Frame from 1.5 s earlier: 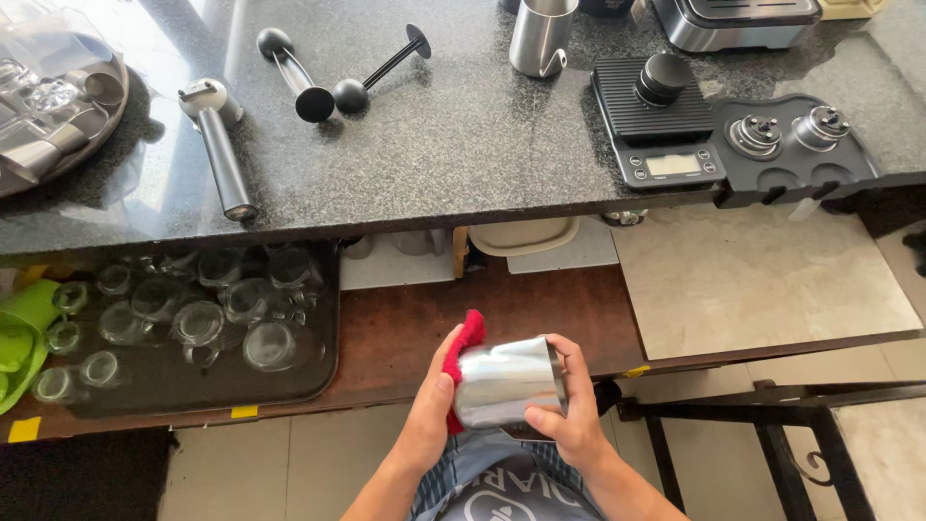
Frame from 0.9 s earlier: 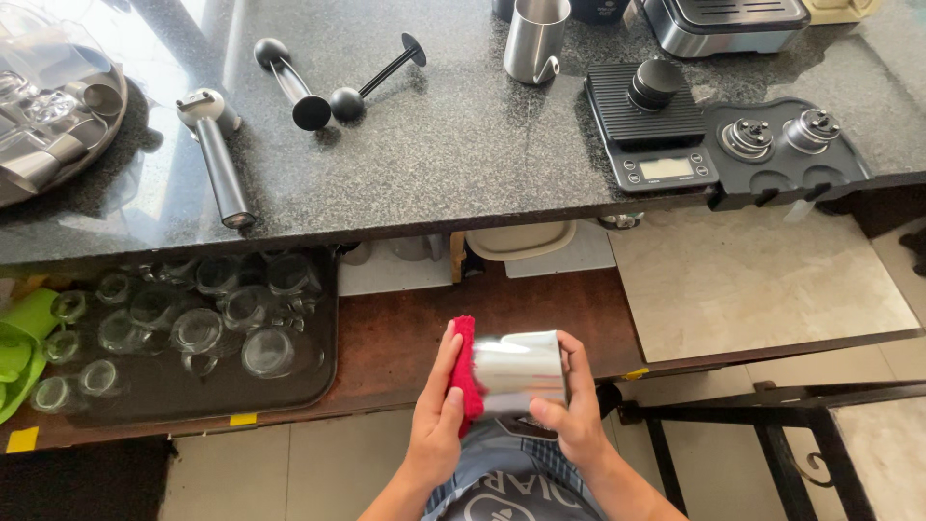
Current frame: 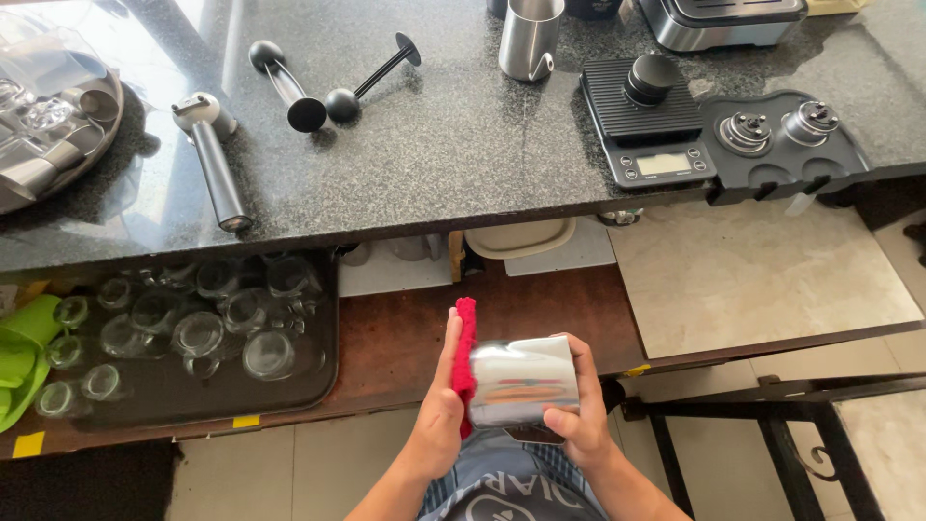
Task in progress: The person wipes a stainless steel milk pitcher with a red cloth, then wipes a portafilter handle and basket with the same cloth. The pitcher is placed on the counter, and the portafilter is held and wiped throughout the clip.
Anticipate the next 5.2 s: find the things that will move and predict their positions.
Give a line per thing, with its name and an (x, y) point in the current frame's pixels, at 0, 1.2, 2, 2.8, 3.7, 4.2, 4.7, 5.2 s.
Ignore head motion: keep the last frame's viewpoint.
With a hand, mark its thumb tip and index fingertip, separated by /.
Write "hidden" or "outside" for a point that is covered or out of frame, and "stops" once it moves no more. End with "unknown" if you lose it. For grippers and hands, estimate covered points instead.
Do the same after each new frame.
stainless steel milk pitcher: (522, 381) (515, 389) (509, 388) (516, 364) (525, 354) (536, 351) (523, 368) (519, 371)
red cloth: (463, 365) (454, 359) (447, 369) (456, 377) (470, 385) (479, 387) (462, 375) (457, 367)
left hand: (450, 389)/(452, 317) (428, 359)/(487, 343) (428, 377)/(490, 365) (449, 383)/(459, 336) (455, 414)/(482, 350) (459, 407)/(491, 353) (454, 388)/(483, 345) (442, 391)/(475, 347)
right hand: (552, 412)/(553, 340) (548, 426)/(550, 340) (538, 420)/(542, 333) (532, 394)/(552, 327) (546, 379)/(562, 318) (557, 377)/(575, 319) (549, 395)/(563, 326) (545, 400)/(557, 328)

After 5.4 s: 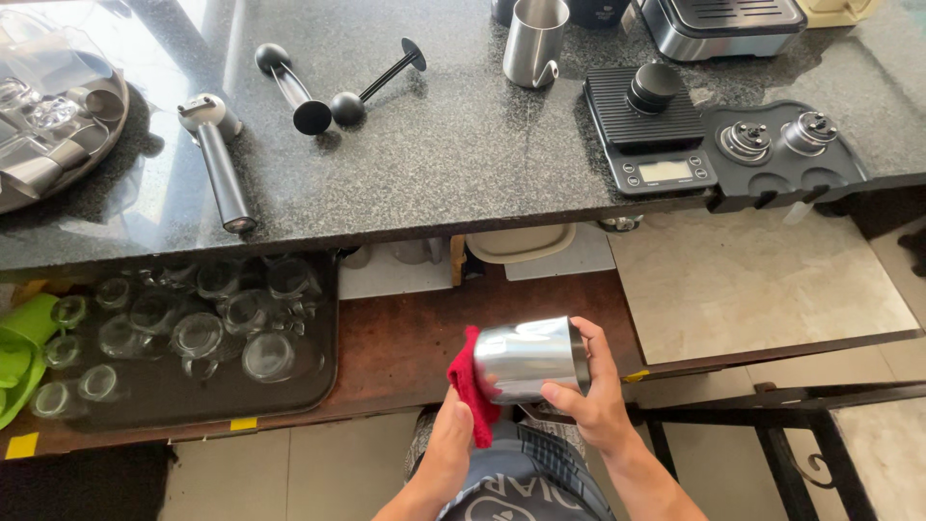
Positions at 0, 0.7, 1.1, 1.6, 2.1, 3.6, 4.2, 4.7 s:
stainless steel milk pitcher: (528, 362) (511, 386) (522, 361) (519, 363) (508, 389) (515, 367) (516, 364) (505, 383)
red cloth: (469, 385) (451, 364) (463, 381) (478, 407) (447, 362) (459, 375) (472, 402) (443, 368)
left hand: (458, 403)/(482, 361) (431, 377)/(473, 356) (452, 404)/(470, 346) (453, 399)/(495, 370) (426, 382)/(481, 357) (446, 389)/(466, 345) (429, 387)/(486, 370) (419, 380)/(478, 367)
right hand: (547, 387)/(566, 322) (536, 416)/(541, 339) (536, 388)/(561, 325) (536, 396)/(564, 327) (531, 423)/(540, 343) (513, 405)/(546, 337) (518, 402)/(550, 331) (526, 417)/(537, 337)

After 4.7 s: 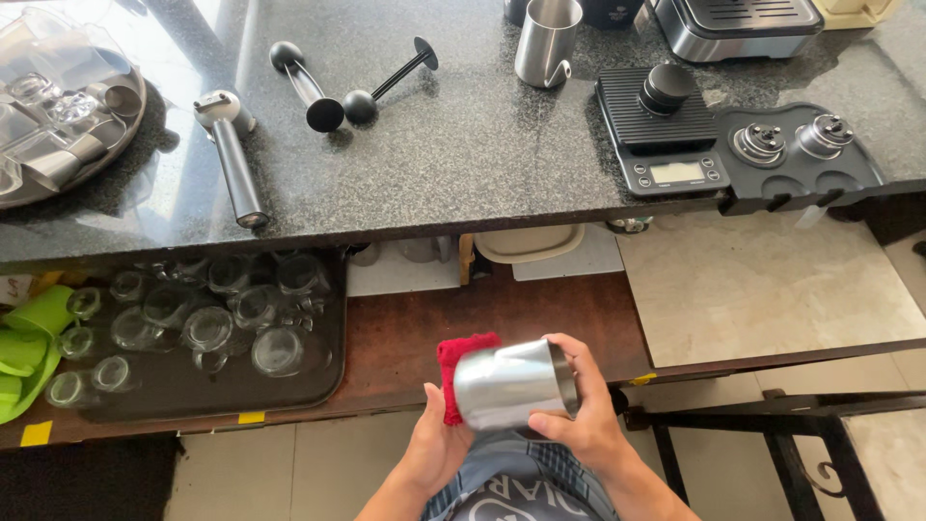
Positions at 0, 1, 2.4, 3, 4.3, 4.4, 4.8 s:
stainless steel milk pitcher: (514, 385) (519, 374) (516, 373) (519, 364) (514, 378) (510, 382) (513, 371)
red cloth: (451, 368) (456, 361) (454, 357) (463, 374) (460, 385) (455, 382) (466, 400)
left hand: (428, 379)/(487, 368) (433, 374)/(486, 356) (421, 368)/(472, 339) (451, 371)/(498, 359) (453, 358)/(465, 355) (445, 355)/(456, 350) (440, 389)/(446, 320)
right hand: (534, 419)/(547, 340) (541, 407)/(559, 333) (536, 405)/(553, 333) (535, 396)/(564, 326) (547, 402)/(548, 335) (545, 406)/(542, 340) (535, 395)/(550, 330)

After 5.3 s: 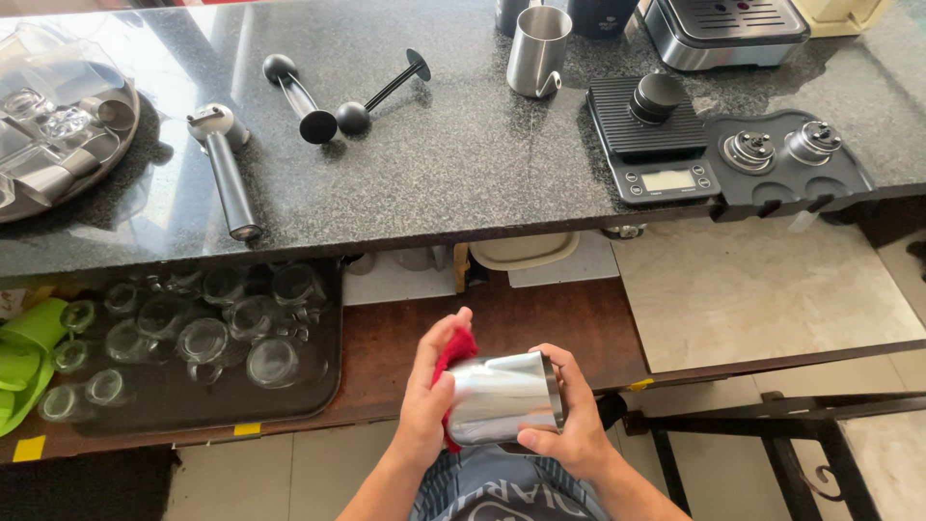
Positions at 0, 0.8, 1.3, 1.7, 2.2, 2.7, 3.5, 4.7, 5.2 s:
stainless steel milk pitcher: (502, 398) (500, 441) (526, 379) (515, 409) (513, 405) (525, 385) (507, 380) (474, 385) (491, 390)
red cloth: (453, 359) (464, 409) (460, 378) (473, 373) (471, 373) (476, 382) (479, 439) (445, 450) (452, 359)
left hand: (457, 370)/(457, 316) (465, 392)/(505, 359) (501, 418)/(487, 340) (458, 385)/(473, 321) (464, 381)/(474, 330) (475, 385)/(467, 329) (420, 370)/(502, 366) (428, 363)/(460, 343) (428, 355)/(453, 328)
right hand: (521, 435)/(534, 352) (520, 480)/(502, 388) (519, 417)/(538, 341) (526, 449)/(531, 361) (523, 442)/(526, 357) (528, 424)/(544, 344) (511, 421)/(535, 336) (508, 413)/(509, 368) (513, 423)/(501, 401)

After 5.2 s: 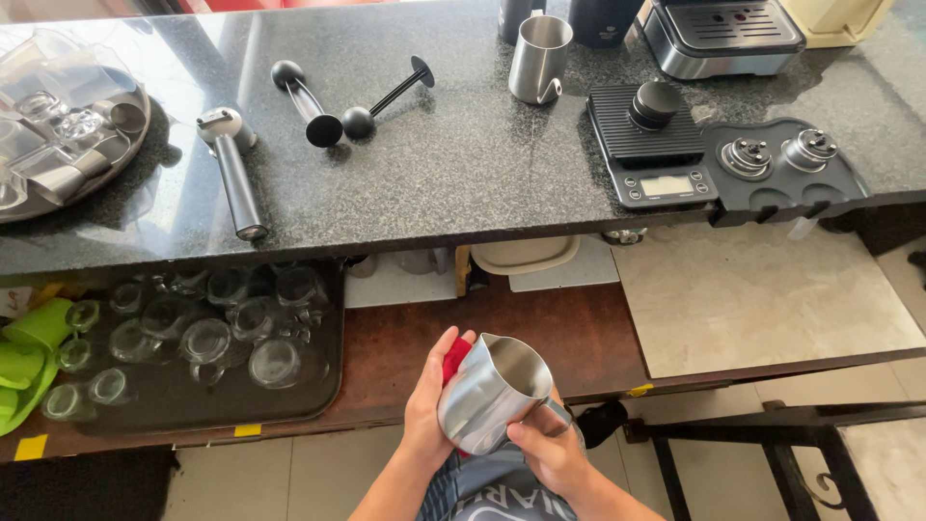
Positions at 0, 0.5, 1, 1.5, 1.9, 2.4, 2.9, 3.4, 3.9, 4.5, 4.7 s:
stainless steel milk pitcher: (492, 394) (518, 359) (514, 369) (524, 356) (521, 359) (501, 374) (514, 362) (523, 356) (516, 357) (513, 372) (523, 359)
red cloth: (454, 362) (472, 383) (462, 366) (481, 379) (471, 375) (454, 354) (469, 352) (474, 375) (499, 434) (491, 430) (478, 410)
left hand: (430, 358)/(456, 331) (481, 421)/(444, 341) (457, 369)/(456, 327) (485, 393)/(459, 341) (472, 393)/(444, 340) (429, 351)/(435, 306) (470, 372)/(448, 323) (465, 380)/(458, 332) (441, 372)/(513, 363) (423, 364)/(510, 357) (401, 368)/(489, 344)
right hand: (514, 427)/(502, 404) (522, 397)/(531, 368) (513, 407)/(528, 361) (518, 395)/(544, 349) (519, 394)/(538, 357) (506, 415)/(530, 363) (509, 398)/(535, 350) (519, 391)/(546, 342) (526, 400)/(541, 356) (519, 422)/(539, 377) (527, 401)/(543, 365)

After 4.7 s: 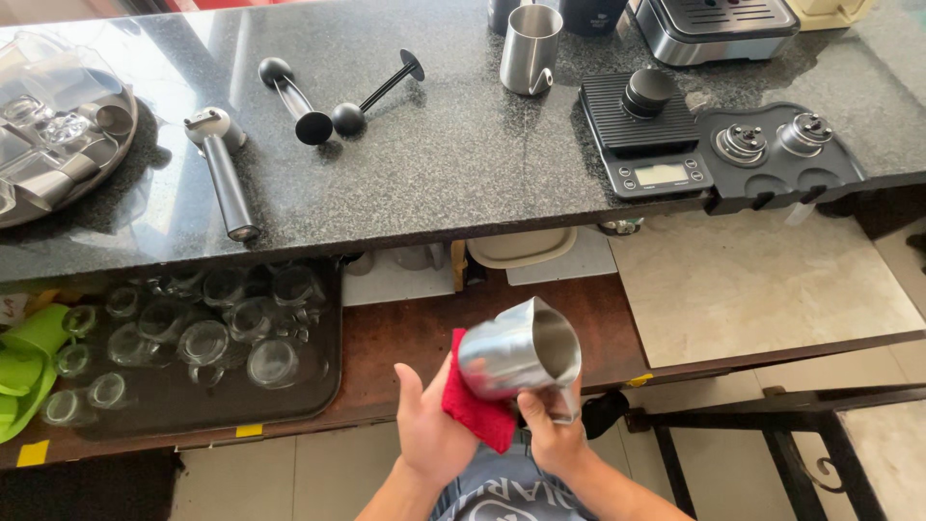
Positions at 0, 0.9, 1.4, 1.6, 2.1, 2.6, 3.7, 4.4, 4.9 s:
stainless steel milk pitcher: (518, 352) (486, 400) (496, 369) (495, 371) (504, 366) (482, 422) (495, 414) (520, 382) (523, 380)
red cloth: (473, 404) (445, 361) (455, 372) (459, 375) (468, 378) (459, 358) (464, 374) (475, 384) (480, 376)
left hand: (395, 364)/(484, 338) (399, 351)/(455, 320) (457, 393)/(445, 335) (461, 390)/(442, 326) (477, 413)/(446, 340) (452, 409)/(452, 328) (455, 425)/(462, 339) (464, 439)/(471, 345) (472, 429)/(475, 336)
right hand: (523, 394)/(538, 358) (513, 444)/(507, 382) (508, 404)/(516, 334) (502, 409)/(513, 333) (502, 397)/(519, 332) (508, 453)/(487, 370) (538, 416)/(498, 379) (567, 388)/(530, 357) (570, 377)/(533, 349)

